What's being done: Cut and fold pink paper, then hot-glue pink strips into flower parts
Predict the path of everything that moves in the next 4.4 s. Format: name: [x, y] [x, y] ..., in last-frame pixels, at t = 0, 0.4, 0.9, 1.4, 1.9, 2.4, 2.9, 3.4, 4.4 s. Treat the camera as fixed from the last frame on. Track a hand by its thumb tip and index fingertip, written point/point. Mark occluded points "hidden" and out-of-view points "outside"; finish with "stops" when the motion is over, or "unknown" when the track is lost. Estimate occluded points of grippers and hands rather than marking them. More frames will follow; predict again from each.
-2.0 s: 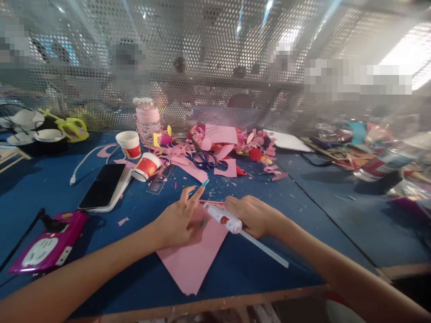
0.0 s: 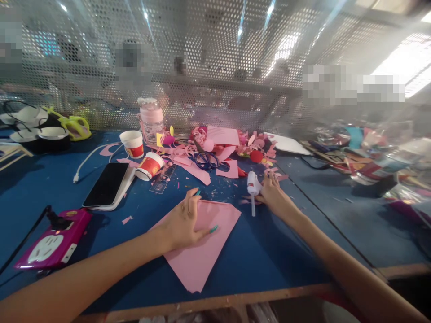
left hand: [213, 229]/[205, 200] [214, 231]/[206, 197] [213, 231]/[206, 198] [212, 231]/[207, 198] [210, 233]/[208, 193] [211, 233]/[209, 191] [210, 233]/[211, 192] [211, 232]/[205, 188] [219, 243]/[236, 205]
right hand: [248, 191]/[258, 171] [233, 213]/[230, 184] [214, 221]/[216, 191] [214, 224]/[217, 191] [214, 226]/[221, 188] [214, 227]/[221, 187] [216, 227]/[221, 188] [216, 227]/[219, 189] [235, 215]/[231, 184]

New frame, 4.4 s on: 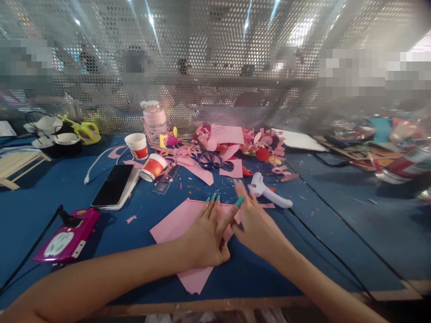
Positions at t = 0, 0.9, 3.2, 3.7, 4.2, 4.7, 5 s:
white hot glue gun: [264, 190] [243, 197] [205, 199] [262, 184] [271, 191] stops
left hand: [220, 244]/[237, 206] [225, 243]/[246, 217] [229, 241]/[244, 217] [225, 237]/[233, 199] [203, 224]/[189, 182] [204, 224]/[192, 183] [203, 224]/[193, 183]
right hand: [237, 216]/[232, 184] [244, 199]/[246, 204] [209, 198]/[216, 201] [267, 186]/[270, 186] [243, 217]/[224, 184] [231, 224]/[221, 187] [230, 225]/[220, 189]

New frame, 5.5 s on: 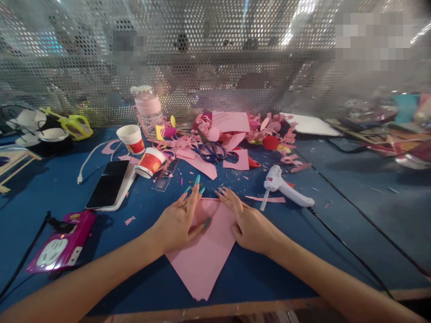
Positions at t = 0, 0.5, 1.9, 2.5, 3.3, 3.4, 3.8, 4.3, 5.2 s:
left hand: [205, 223]/[201, 185] [202, 222]/[204, 189] [206, 220]/[191, 179] [214, 235]/[203, 189] [213, 236]/[209, 193] [212, 236]/[209, 193] [211, 237]/[209, 193] [220, 252]/[215, 197] [220, 250]/[209, 193]

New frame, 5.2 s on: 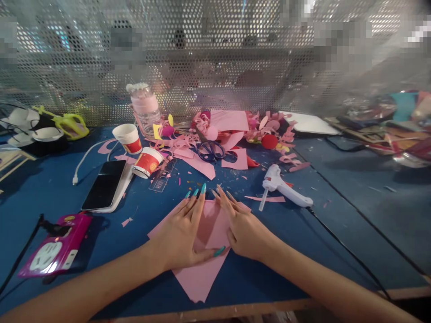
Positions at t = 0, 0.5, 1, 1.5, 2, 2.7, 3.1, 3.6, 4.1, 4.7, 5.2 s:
large pink paper sheet: [199, 249] [199, 249] [199, 249] [199, 249] [199, 249] [198, 246] [191, 238] [194, 204] [197, 220] stops
red utility knife: [252, 162] [252, 162] [252, 162] [252, 162] [252, 162] [252, 162] [252, 162] [252, 162] [252, 162] [258, 152] [252, 144]
pink paper scrap with round cutout: [237, 159] [237, 159] [237, 159] [237, 159] [237, 159] [237, 159] [237, 159] [237, 159] [237, 160] [246, 174] [238, 183]
left hand: [218, 251]/[207, 193] [219, 255]/[207, 195] [220, 257]/[209, 195] [219, 255]/[209, 195] [206, 228]/[193, 183] [199, 217]/[190, 189] [191, 204]/[190, 198] [174, 181]/[174, 177] [182, 190]/[175, 169] [212, 282]/[227, 225] [208, 273]/[224, 225]
right hand: [232, 226]/[219, 188] [232, 227]/[219, 187] [233, 227]/[220, 186] [233, 230]/[219, 188] [237, 215]/[225, 187] [263, 200]/[261, 201] [268, 197]/[268, 198] [272, 172]/[271, 170] [235, 156]/[244, 145] [244, 154]/[254, 159] [249, 154]/[260, 139]

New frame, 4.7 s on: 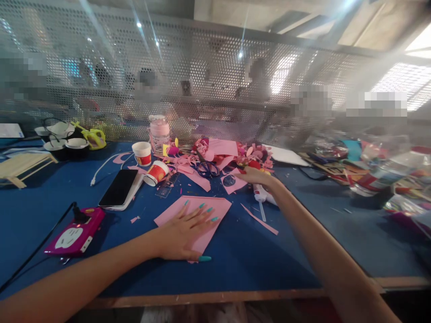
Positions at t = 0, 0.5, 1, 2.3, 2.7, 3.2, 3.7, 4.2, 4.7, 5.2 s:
red utility knife: [244, 171] [238, 165] [232, 165] [239, 162] [218, 187] [205, 190] stops
pink paper scrap with round cutout: [233, 182] [207, 179] stops
left hand: [206, 263]/[219, 221] [203, 257]/[217, 221] [202, 251]/[214, 216] [201, 242]/[212, 214] [200, 242]/[214, 218] stops
right hand: [234, 173]/[241, 178] [237, 173]/[246, 163] [230, 175]/[242, 162] [235, 170]/[238, 174] [222, 194]/[209, 186] [213, 195]/[200, 190] stops

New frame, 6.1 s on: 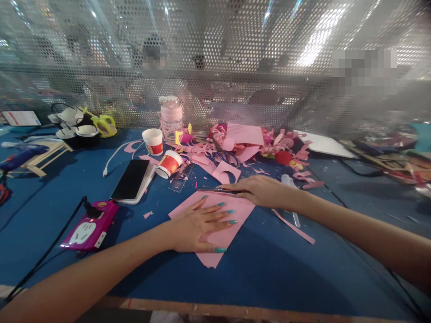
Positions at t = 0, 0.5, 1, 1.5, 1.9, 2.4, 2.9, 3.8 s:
red utility knife: [228, 190] [230, 191] [232, 191] [235, 192] [240, 193] [252, 194] [258, 196] hidden
right hand: [234, 193]/[220, 187] [236, 193]/[222, 188] [239, 193]/[225, 188] [244, 195]/[230, 190] [250, 195]/[234, 190] [262, 198]/[246, 192] [265, 200]/[247, 193] unknown

